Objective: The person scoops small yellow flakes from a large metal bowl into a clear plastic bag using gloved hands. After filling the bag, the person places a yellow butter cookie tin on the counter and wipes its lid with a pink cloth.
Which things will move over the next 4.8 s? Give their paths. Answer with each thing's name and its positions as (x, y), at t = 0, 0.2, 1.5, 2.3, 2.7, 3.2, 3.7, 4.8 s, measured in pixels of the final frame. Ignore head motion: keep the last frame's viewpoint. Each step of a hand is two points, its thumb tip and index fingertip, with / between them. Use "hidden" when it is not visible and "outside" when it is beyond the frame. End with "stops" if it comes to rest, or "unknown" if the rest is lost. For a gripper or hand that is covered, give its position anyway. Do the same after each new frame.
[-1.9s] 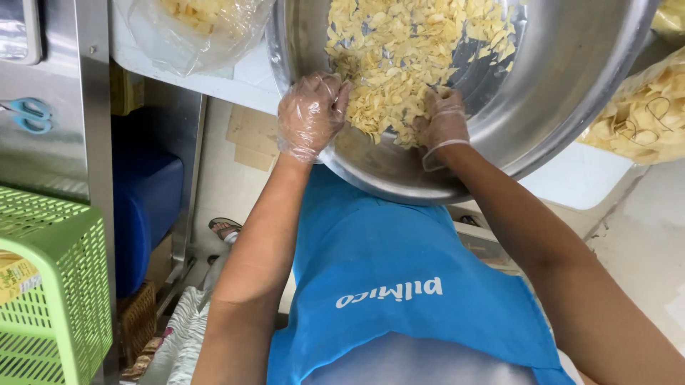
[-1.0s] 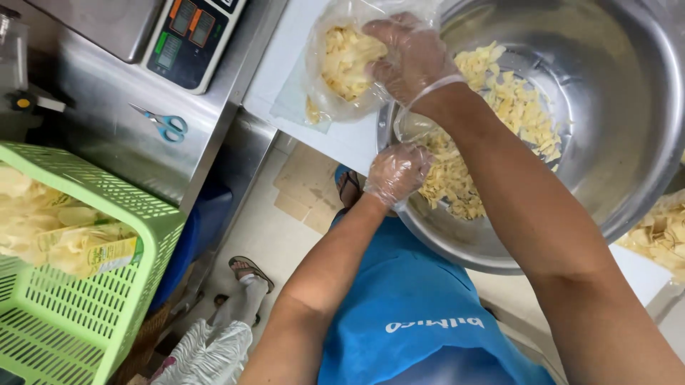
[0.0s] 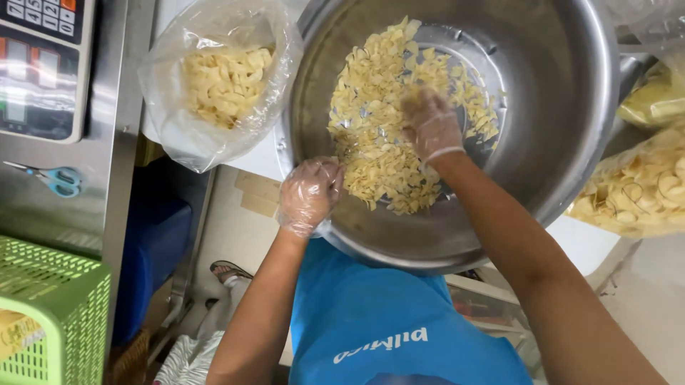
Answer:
large metal bowl: (449, 107) (447, 104) (443, 134) (436, 145) (430, 145) (437, 124) stops
right hand: (410, 126)/(404, 107) (427, 101)/(430, 83) (466, 134)/(458, 133) (398, 178)/(398, 169) (387, 156)/(388, 154) (381, 161)/(384, 161) (564, 25)/(559, 39) (445, 115)/(445, 104)

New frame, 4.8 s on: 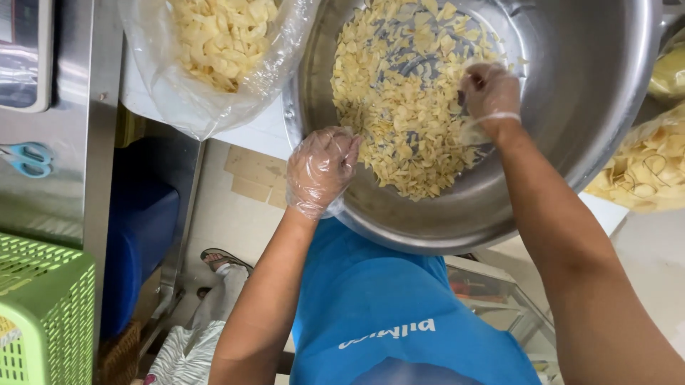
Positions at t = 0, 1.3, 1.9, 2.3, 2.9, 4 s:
large metal bowl: (469, 80) (462, 78) (462, 83) (468, 80) (470, 92) (467, 99)

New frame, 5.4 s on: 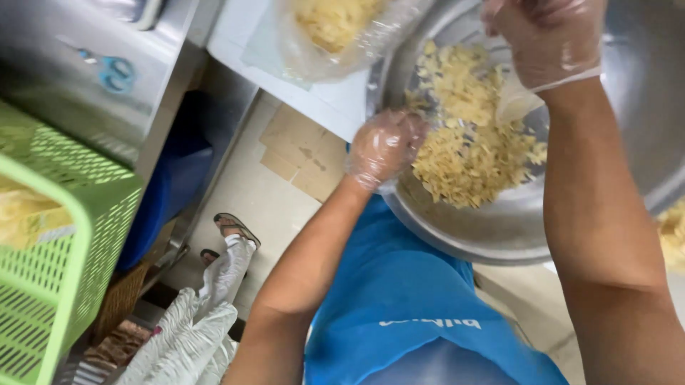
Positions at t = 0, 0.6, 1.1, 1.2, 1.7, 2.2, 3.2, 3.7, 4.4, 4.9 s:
large metal bowl: (530, 102) (542, 114) (539, 115) (541, 116) (544, 118) (544, 117) (539, 120) (545, 109) (535, 93) (557, 106)
left hand: (417, 129)/(418, 126) (426, 124)/(418, 124) (428, 123)/(419, 124) (429, 123)/(420, 124) (430, 122)/(418, 125) (429, 122)/(419, 123) (430, 123)/(419, 123) (424, 127)/(424, 121) (423, 123)/(420, 121) (432, 121)/(419, 125)
right hand: (495, 14)/(502, 25) (457, 104)/(451, 105) (477, 151)/(486, 164) (508, 154)/(510, 163) (470, 181)/(469, 175) (460, 186)/(464, 185) (460, 183)/(457, 182) (508, 155)/(508, 146) outside (552, 119)/(563, 101)

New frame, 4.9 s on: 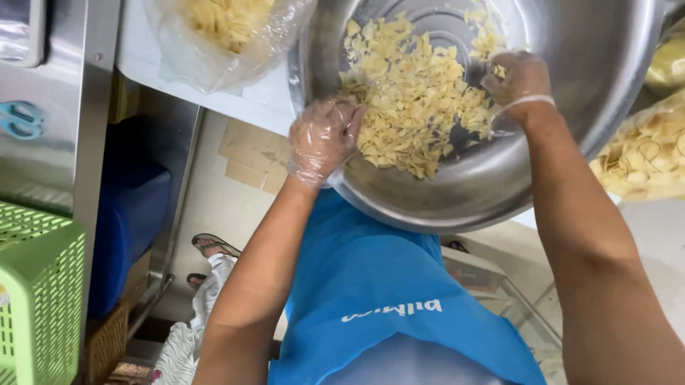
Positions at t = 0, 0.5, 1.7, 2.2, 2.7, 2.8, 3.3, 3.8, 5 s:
large metal bowl: (474, 70) (473, 70) (467, 83) (468, 85) (467, 81) (469, 74) (463, 62) (479, 66) (465, 68)
left hand: (361, 106)/(349, 113) (360, 108)/(351, 114) (361, 106)/(351, 109) (360, 108)/(350, 113) (361, 107)/(352, 111) (360, 111)/(356, 110) (357, 111)/(350, 112) (363, 113)/(350, 122) (336, 103)/(339, 85)
right hand: (485, 80)/(493, 61) (470, 99)/(467, 89) (406, 146)/(409, 156) (394, 155)/(355, 144) (411, 141)/(406, 129) (415, 122)/(413, 105) outside (403, 96)/(407, 74) (344, 107)/(339, 91)

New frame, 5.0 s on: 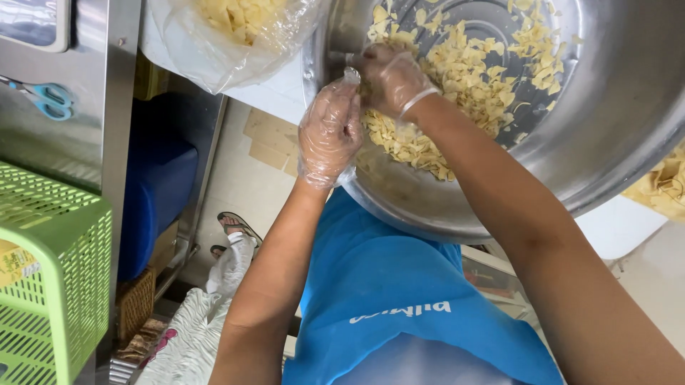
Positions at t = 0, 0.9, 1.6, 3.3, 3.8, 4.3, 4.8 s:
large metal bowl: (498, 70) (493, 68) (492, 68) (495, 74) (506, 68) (513, 76) (504, 79)
right hand: (364, 100)/(360, 83) (420, 15)/(429, 0) outside outside (493, 52)/(492, 48) (479, 79)/(488, 61) (529, 94)/(522, 80)

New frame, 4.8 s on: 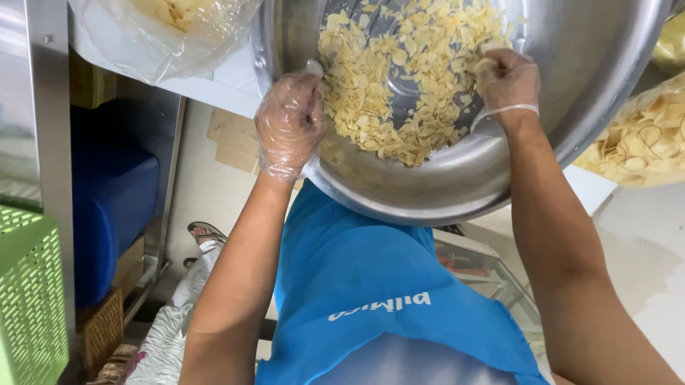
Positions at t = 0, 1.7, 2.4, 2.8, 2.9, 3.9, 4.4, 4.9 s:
large metal bowl: (455, 56) (441, 51) (442, 67) (443, 61) (442, 60) (447, 64) (444, 60) (447, 58)
left hand: (313, 88)/(317, 79) (314, 102)/(323, 82) (315, 88)/(315, 84) (315, 93)/(318, 77) (317, 90)/(318, 78) (320, 88)/(320, 77) (313, 92)/(320, 80) (321, 94)/(323, 92)
right hand: (483, 74)/(476, 61) outside (385, 91)/(383, 102) (363, 107)/(357, 108) (368, 98)/(365, 100) (356, 125)/(365, 96) (395, 81)/(399, 67) outside

